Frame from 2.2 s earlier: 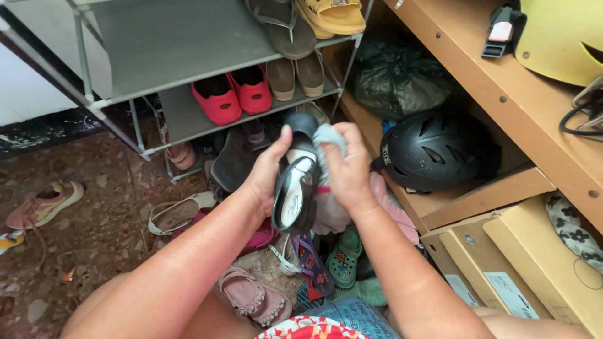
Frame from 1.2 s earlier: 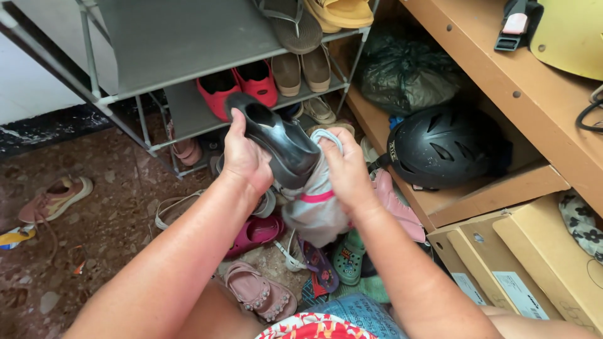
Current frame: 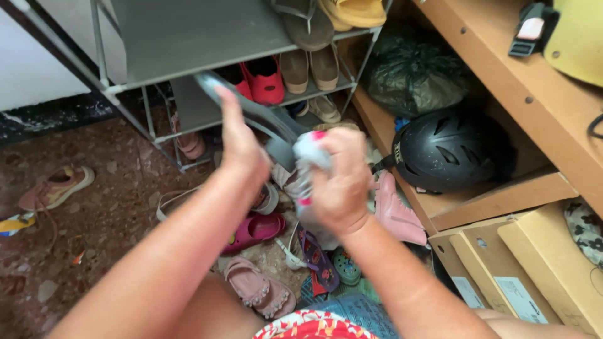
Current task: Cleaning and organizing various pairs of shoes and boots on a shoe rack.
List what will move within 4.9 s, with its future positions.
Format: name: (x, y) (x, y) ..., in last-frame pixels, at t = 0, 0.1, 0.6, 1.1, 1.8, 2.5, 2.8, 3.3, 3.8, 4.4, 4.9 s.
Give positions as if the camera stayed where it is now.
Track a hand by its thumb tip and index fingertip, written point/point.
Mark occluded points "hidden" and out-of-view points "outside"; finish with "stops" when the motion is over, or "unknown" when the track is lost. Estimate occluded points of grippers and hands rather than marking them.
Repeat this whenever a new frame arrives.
black Mary Jane shoe: (259, 121) (268, 114) (274, 130) (275, 139) (298, 147) (307, 164) (318, 160) (309, 152) (308, 168) (311, 165) (297, 136)
grey cloth with pink trim: (309, 179) (293, 171) (317, 186) (325, 186) (316, 188) (346, 196) (360, 186) (347, 186) (336, 187) (345, 185) (319, 188)
left hand: (217, 91)/(251, 92) (250, 98)/(273, 111) (247, 98)/(251, 101) (224, 108)/(259, 115) (288, 118)/(300, 133) (304, 132)/(309, 141) (318, 164)/(329, 152) (301, 143)/(284, 119) (286, 128)/(303, 136) (294, 125)/(321, 140) (278, 107)/(308, 122)
right hand: (317, 153)/(324, 139) (287, 170)/(291, 151) (324, 141)/(330, 131) (343, 136)/(350, 130) (309, 163)/(318, 155) (331, 146)/(335, 137) (380, 121)/(379, 114) (364, 129)/(357, 119) (337, 141)/(334, 127) (346, 138)/(351, 128) (314, 159)/(310, 145)

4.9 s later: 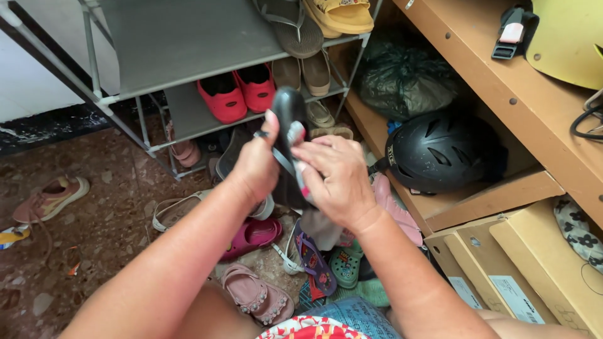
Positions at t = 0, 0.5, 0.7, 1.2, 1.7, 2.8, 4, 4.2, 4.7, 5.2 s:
black Mary Jane shoe: (287, 141) (275, 137) (283, 143) (270, 129) (277, 125) (283, 131) (291, 138) (297, 142) (286, 141) (292, 145)
grey cloth with pink trim: (309, 193) (293, 166) (297, 186) (307, 182) (296, 168) (295, 175) (311, 171) (321, 195) (302, 161) (314, 176)
left hand: (267, 113)/(298, 127) (255, 108)/(279, 130) (270, 123)/(298, 138) (243, 107)/(281, 118) (254, 97)/(282, 121) (263, 106)/(293, 121) (270, 109)/(303, 128) (281, 121)/(311, 131) (264, 113)/(295, 123) (275, 115)/(295, 111)
right hand: (303, 164)/(299, 151) (272, 213)/(280, 163) (269, 211)/(287, 152) (302, 186)/(298, 143) (290, 181)/(294, 168) (278, 184)/(294, 130) (302, 198)/(292, 143) (314, 179)/(304, 136) (312, 186)/(288, 161) (318, 174)/(300, 142)

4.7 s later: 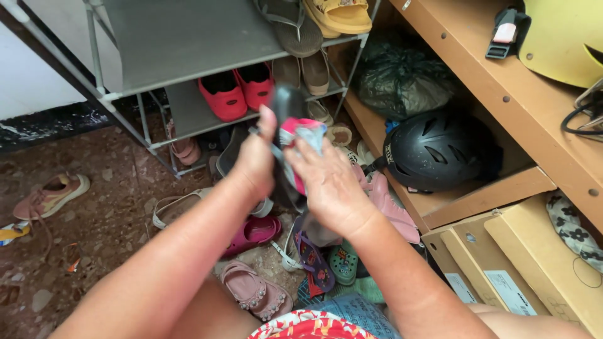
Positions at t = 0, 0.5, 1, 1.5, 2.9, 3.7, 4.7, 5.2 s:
black Mary Jane shoe: (285, 137) (291, 140) (278, 115) (308, 121) (306, 171) hidden hidden hidden
black Mary Jane shoe: hidden hidden hidden hidden (337, 174) (327, 112) (339, 120) (345, 123)
grey cloth with pink trim: (301, 155) (313, 170) (294, 204) (301, 232) (365, 227) (339, 184) (354, 186) (344, 187)
left hand: (263, 108)/(293, 118) (274, 109)/(294, 106) (252, 88)/(282, 99) (300, 114)/(309, 96) (320, 189)/(319, 186) (336, 159)/(330, 139) (332, 163)/(334, 133) (339, 168)/(331, 122)
right hand: (311, 180)/(287, 154) (316, 169)/(299, 137) (297, 203)/(282, 178) (305, 200)/(288, 186) (350, 191)/(358, 192) (358, 151)/(352, 137) (379, 139)/(365, 132) (360, 142)/(372, 122)

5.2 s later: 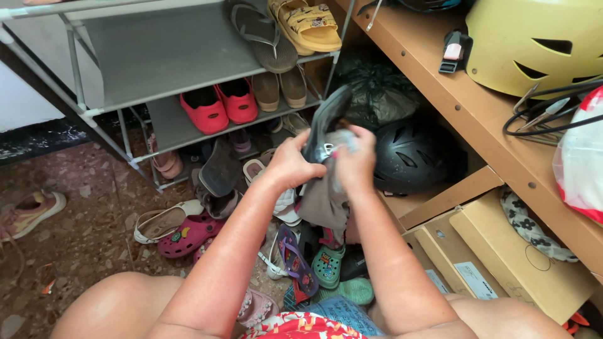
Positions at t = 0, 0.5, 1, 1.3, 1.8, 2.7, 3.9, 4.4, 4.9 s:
black Mary Jane shoe: hidden (305, 200) (305, 200) (305, 200) (305, 200) hidden (308, 183) stops
black Mary Jane shoe: (325, 127) (323, 131) (340, 142) (336, 139) (325, 135) (296, 111) (283, 176) (283, 172) (283, 177)
grey cloth with pink trim: (328, 188) (339, 162) (346, 180) (342, 186) (334, 182) (323, 188) (352, 208) stops
left hand: (321, 170)/(312, 126) (326, 168)/(325, 148) (334, 178)/(337, 153) (329, 177)/(333, 157) (327, 169)/(331, 151) (283, 116)/(298, 140) (287, 188)/(274, 176) (285, 193)/(267, 178) (298, 206)/(288, 188)
right hand: (341, 145)/(351, 125) (339, 148)/(333, 135) (356, 140)/(361, 129) (345, 143)/(351, 138) (337, 150)/(333, 126) (300, 155)/(313, 143) (307, 198)/(309, 201) (305, 210)/(306, 209) (311, 208)/(313, 201)

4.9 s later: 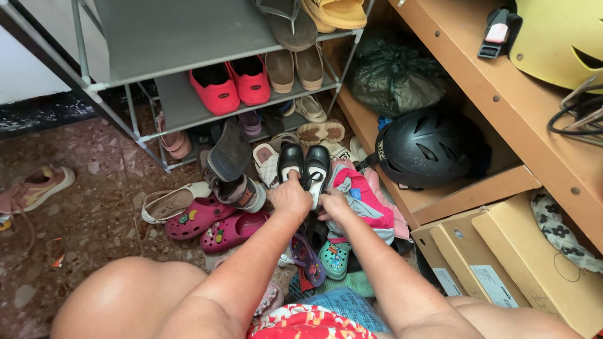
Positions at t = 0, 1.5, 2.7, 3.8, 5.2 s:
black Mary Jane shoe: (317, 174) (312, 155) (294, 131) (298, 129) (258, 97)
black Mary Jane shoe: (290, 165) (295, 127) (270, 108) (294, 91) (246, 128)
grey cloth with pink trim: (362, 202) (350, 200) (303, 186) (324, 216) (324, 216)
left hand: (305, 195)/(296, 176) (283, 120)/(304, 128) (260, 93)/(282, 109) (283, 77)/(303, 95) (176, 22)/(203, 31)
right hand: (319, 198)/(321, 190) (363, 167)/(353, 167) (308, 174)/(316, 175) (342, 126)/(315, 129) (263, 165)/(268, 148)

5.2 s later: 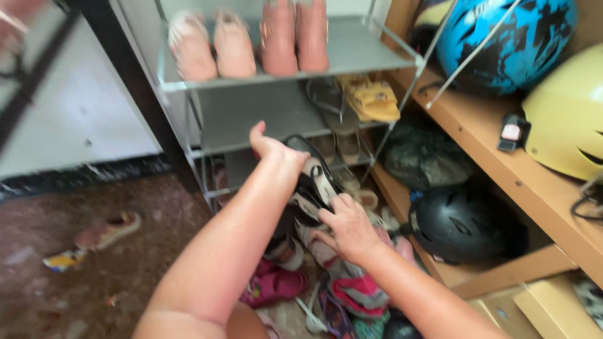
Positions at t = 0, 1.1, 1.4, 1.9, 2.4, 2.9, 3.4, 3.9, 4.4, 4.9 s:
black Mary Jane shoe: (316, 174) (380, 88) outside outside outside outside outside outside hidden hidden
black Mary Jane shoe: (303, 198) (340, 93) outside outside outside outside outside outside hidden hidden
left hand: (262, 120)/(276, 121) (374, 85)/(366, 43) outside outside outside outside (367, 123)/(369, 95) (367, 181)/(359, 162) (352, 240)/(346, 227) (295, 218)/(293, 213)
right hand: (317, 231)/(323, 218) (376, 141)/(387, 106) outside outside outside outside (394, 73)/(421, 51) (373, 170)/(376, 159) (354, 244)/(354, 238) (369, 240)/(371, 236)

